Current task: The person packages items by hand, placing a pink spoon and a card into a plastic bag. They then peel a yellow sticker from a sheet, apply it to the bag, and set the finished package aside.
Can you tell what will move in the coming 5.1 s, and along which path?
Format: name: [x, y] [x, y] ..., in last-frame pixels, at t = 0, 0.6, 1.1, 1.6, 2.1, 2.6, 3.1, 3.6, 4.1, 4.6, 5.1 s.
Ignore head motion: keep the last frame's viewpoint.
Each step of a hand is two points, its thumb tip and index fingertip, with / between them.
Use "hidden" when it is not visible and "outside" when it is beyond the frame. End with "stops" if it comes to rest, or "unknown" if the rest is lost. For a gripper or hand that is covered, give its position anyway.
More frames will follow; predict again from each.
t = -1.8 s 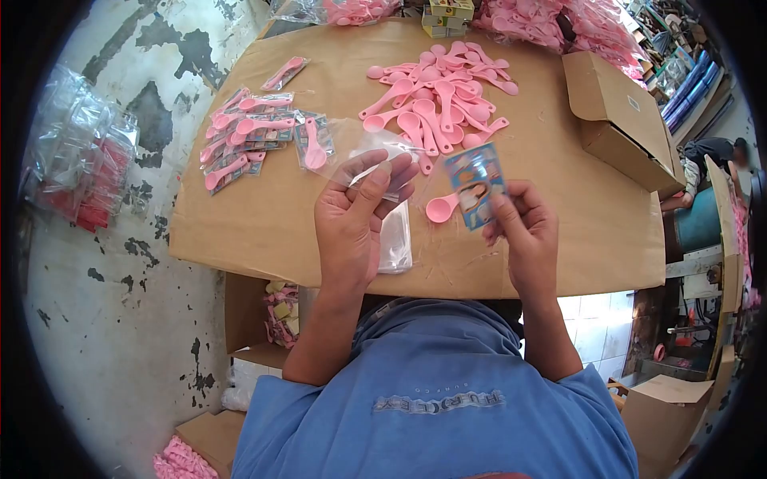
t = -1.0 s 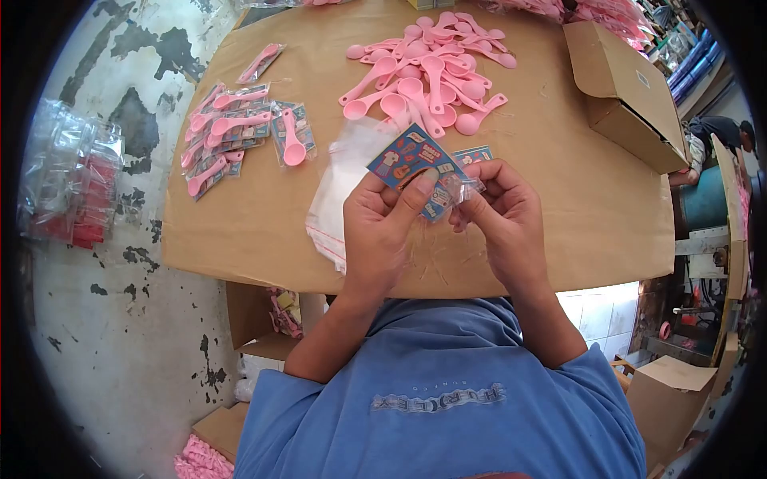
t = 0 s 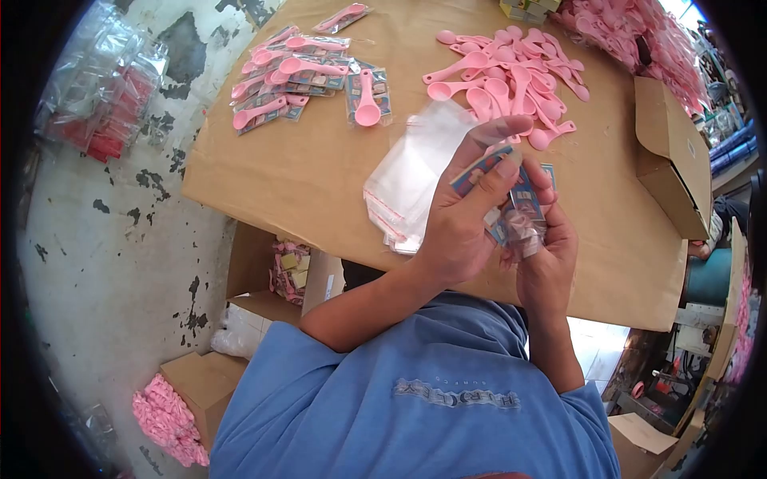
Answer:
blue printed card with yellow back: [503, 192] [434, 157] [446, 150] [424, 147] [418, 144] [438, 156] [474, 178] [475, 172] [556, 205] [524, 225] [530, 258]
clear plastic bag: [506, 199] [439, 161] [453, 156] [435, 153] [430, 149] [455, 168] [479, 186] [487, 195] [582, 203] [529, 218] [539, 246]
pink plastic spoon: [516, 195] [516, 195] [516, 195] [516, 195] [515, 197] [481, 196] [468, 169] [463, 161] [573, 186] [532, 192] [547, 230]
left hand: [508, 159]/[517, 117] [432, 125]/[451, 101] [438, 122]/[457, 100] [403, 110]/[425, 101] [392, 111]/[416, 95] [418, 123]/[439, 107] [460, 138]/[491, 134] [465, 128]/[499, 131] [501, 151]/[527, 154] [539, 208]/[536, 152] [544, 248]/[554, 178]
right hand: [516, 215]/[518, 192] [555, 229]/[540, 232] [541, 201]/[536, 186] [546, 202]/[545, 194] [540, 205]/[543, 195] [526, 224]/[524, 207] [509, 219]/[532, 184] [559, 216]/[562, 187] [562, 211]/[570, 178] [575, 191]/[600, 165] [577, 194]/[587, 181]

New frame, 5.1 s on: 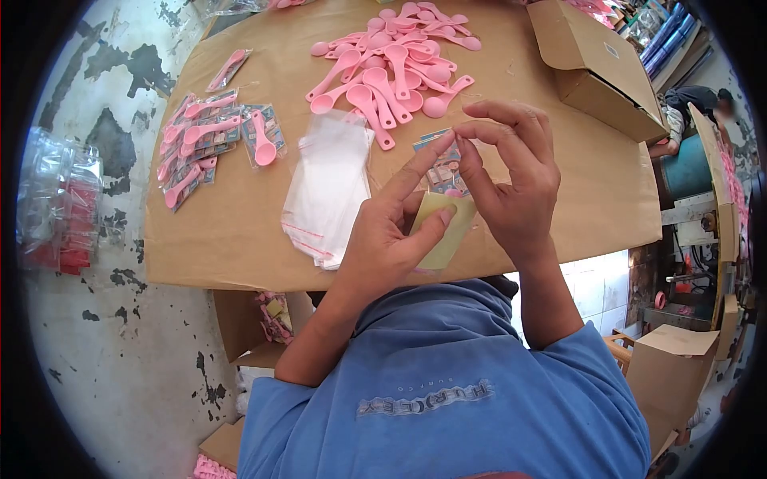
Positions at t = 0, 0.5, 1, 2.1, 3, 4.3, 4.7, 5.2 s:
blue printed card with yellow back: [441, 231] [437, 231] [436, 236] [440, 244] [445, 234] [445, 216] [434, 192] [225, 135]
clear plastic bag: [443, 216] [442, 219] [439, 223] [444, 229] [450, 219] [445, 216] [434, 192] [229, 133]
pink plastic spoon: [454, 195] [455, 201] [448, 199] [454, 210] [456, 197] [446, 216] [433, 173] [226, 131]
left hand: [451, 215]/[438, 140] [442, 225]/[443, 158] [445, 217]/[442, 146] [446, 231]/[449, 156] [456, 221]/[453, 162] [398, 176]/[406, 166] [423, 208]/[408, 145] [211, 161]/[213, 114]
right hand: [465, 145]/[466, 128] [482, 143]/[488, 130] [492, 146]/[498, 132] [479, 162]/[481, 148] [570, 131]/[575, 128] [479, 169]/[470, 167] [457, 174]/[461, 130] [628, 190]/[611, 162]

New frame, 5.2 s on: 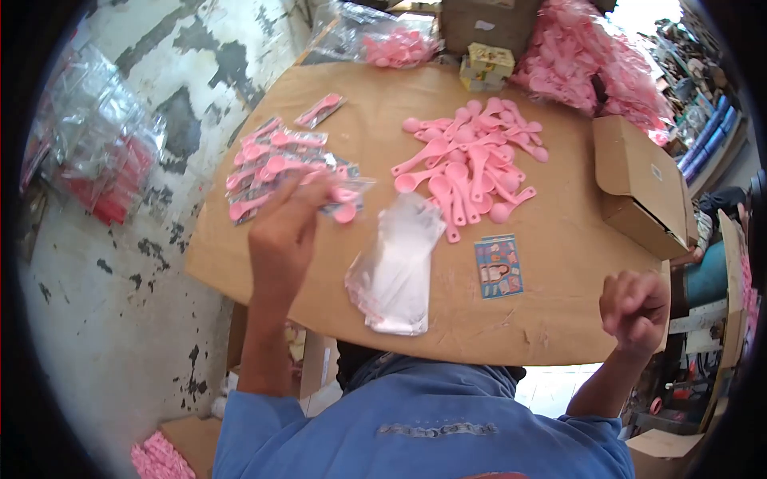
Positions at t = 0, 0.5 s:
left hand: [310, 213]/[328, 175] [304, 261]/[304, 227]
right hand: [630, 323]/[623, 303] [616, 287]/[627, 270]

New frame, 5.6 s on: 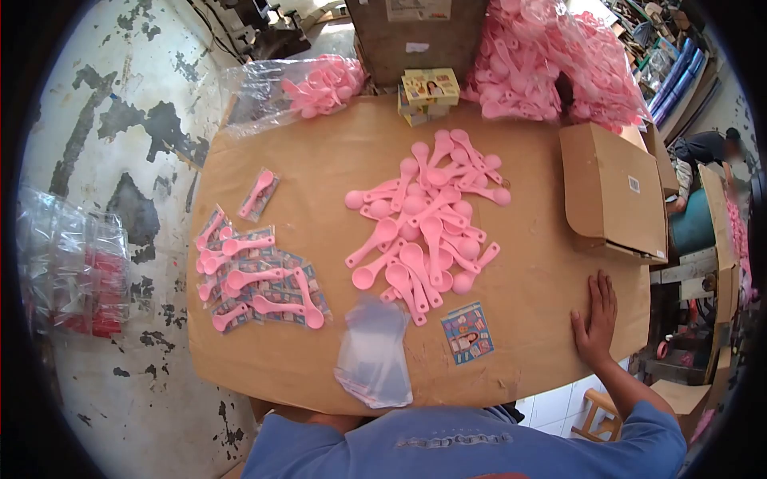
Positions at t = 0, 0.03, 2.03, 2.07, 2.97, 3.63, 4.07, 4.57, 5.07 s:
blue printed card with yellow back: [467, 334] [467, 334] [467, 334] [467, 334] [470, 331] [508, 325] [446, 344] [408, 354] [447, 351]
clear plastic bag: [374, 353] [374, 353] [374, 353] [374, 353] [370, 348] [325, 363] [350, 358] [323, 362] [389, 349]
right hand: [578, 313]/[595, 278] [578, 313]/[595, 278] [595, 316]/[602, 303] [598, 317]/[603, 306] [476, 342]/[489, 328] [519, 333]/[517, 327] [461, 361]/[463, 355] [428, 370]/[427, 360] [465, 371]/[461, 362]

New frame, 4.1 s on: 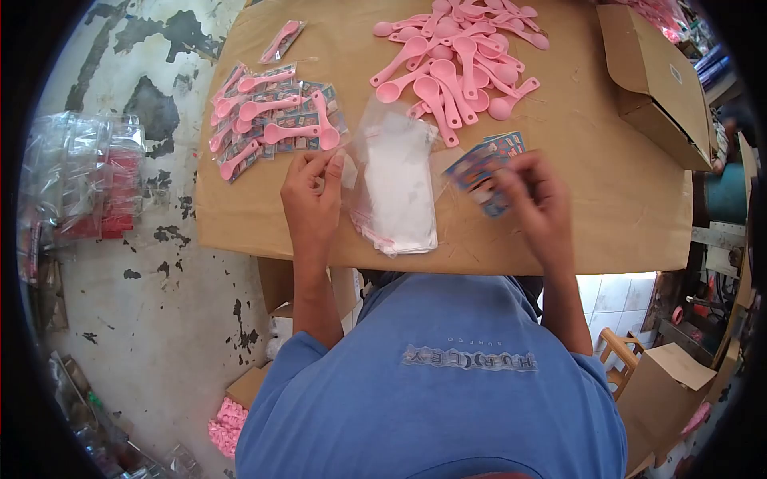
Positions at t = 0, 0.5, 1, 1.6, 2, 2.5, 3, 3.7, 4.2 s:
blue printed card with yellow back: [482, 164] [436, 173] [483, 164] [462, 149] [454, 159] [455, 162] [359, 157] [336, 132] [406, 145]
clear plastic bag: [366, 182] [332, 170] [410, 147] [454, 145] [452, 151] [460, 172] [384, 164] [369, 136] [425, 155]
pink plastic spoon: [513, 99] [513, 99] [513, 99] [513, 99] [513, 99] [513, 99] [513, 99] [537, 159] [439, 165]
left hand: [337, 156]/[338, 150] [294, 151]/[305, 142] [423, 132]/[429, 124] [467, 149]/[468, 130] [454, 137]/[442, 88] [476, 142]/[479, 105] [329, 122]/[344, 99] [301, 114]/[324, 83] [371, 116]/[414, 90]
right hand: [503, 175]/[504, 171] [460, 184]/[459, 170] [508, 179]/[503, 173] [507, 172]/[506, 164] [478, 170]/[474, 166] [482, 179]/[504, 193] [546, 104]/[540, 92] [564, 187]/[558, 179] [493, 200]/[493, 177]

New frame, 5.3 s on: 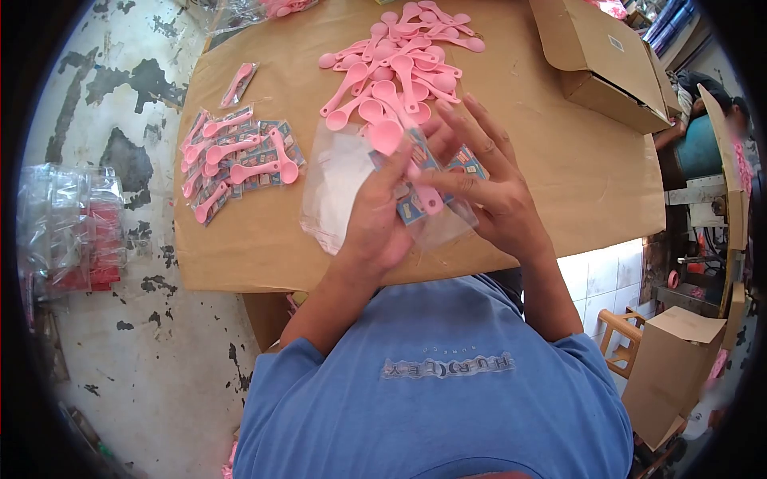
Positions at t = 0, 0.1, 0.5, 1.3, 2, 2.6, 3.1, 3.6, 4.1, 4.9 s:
blue printed card with yellow back: [410, 180] [426, 181] [426, 199] [455, 222] [429, 214] [434, 220] [456, 230] [463, 224] [445, 194] [457, 208]
clear plastic bag: [419, 192] [435, 203] [427, 183] [458, 210] [434, 197] [440, 204] [463, 215] [468, 212] [446, 188] [457, 208]
pink plastic spoon: [406, 168] [425, 174] [430, 166] hidden hidden [441, 191] [443, 182] [444, 173] [445, 165] [455, 179]
left hand: [396, 136]/[431, 120] [400, 143]/[437, 131] [426, 169]/[428, 134] [458, 208]/[454, 153] [438, 201]/[432, 139] [442, 191]/[433, 142] [461, 210]/[452, 155] [463, 209]/[459, 161] [439, 170]/[444, 152] [423, 195]/[434, 186]
right hand: [453, 182]/[421, 170] [453, 185]/[432, 171] [441, 183]/[450, 144] [512, 122]/[518, 111] [453, 148]/[452, 134] [542, 130]/[542, 120] [483, 163]/[489, 149] [518, 143]/[525, 140] [504, 164]/[492, 154] [488, 182]/[482, 180]

